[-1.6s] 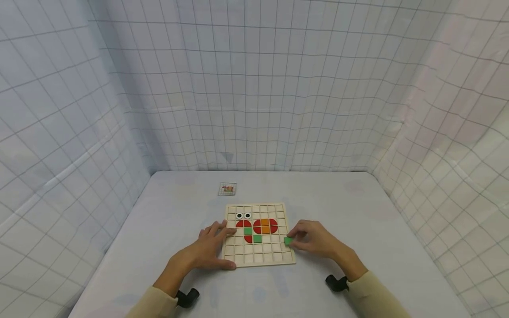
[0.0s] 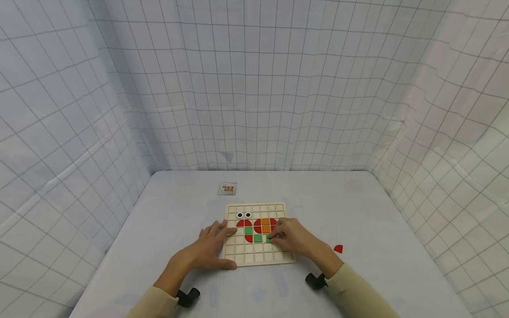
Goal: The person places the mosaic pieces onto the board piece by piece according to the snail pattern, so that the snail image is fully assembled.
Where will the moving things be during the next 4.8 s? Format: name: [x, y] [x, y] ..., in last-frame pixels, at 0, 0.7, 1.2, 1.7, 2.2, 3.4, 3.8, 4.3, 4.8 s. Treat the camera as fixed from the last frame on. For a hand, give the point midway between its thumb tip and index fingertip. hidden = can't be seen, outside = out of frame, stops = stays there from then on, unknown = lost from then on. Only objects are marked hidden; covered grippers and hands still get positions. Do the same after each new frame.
red quarter-circle mosaic tile: [338, 249] [338, 249] [338, 249] [338, 249] hidden [338, 246] [338, 246] [336, 245] [327, 241]
right hand: [262, 240] [260, 240] [258, 241] [268, 244] [297, 238] [328, 249] [328, 248] [325, 246] [316, 242]

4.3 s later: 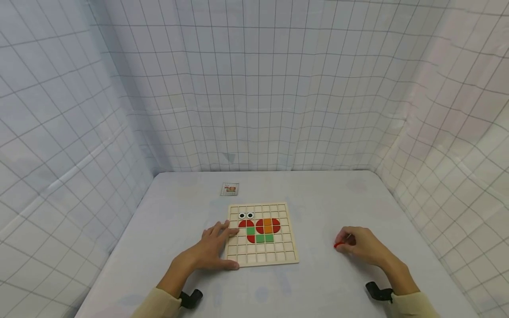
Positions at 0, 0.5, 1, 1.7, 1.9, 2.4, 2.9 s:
red quarter-circle mosaic tile: [339, 245] [329, 240] [315, 237] [292, 234] [285, 234] [278, 237] [278, 238]
right hand: [328, 246] [319, 242] [306, 238] [282, 234] [276, 234] [269, 235] [270, 236]

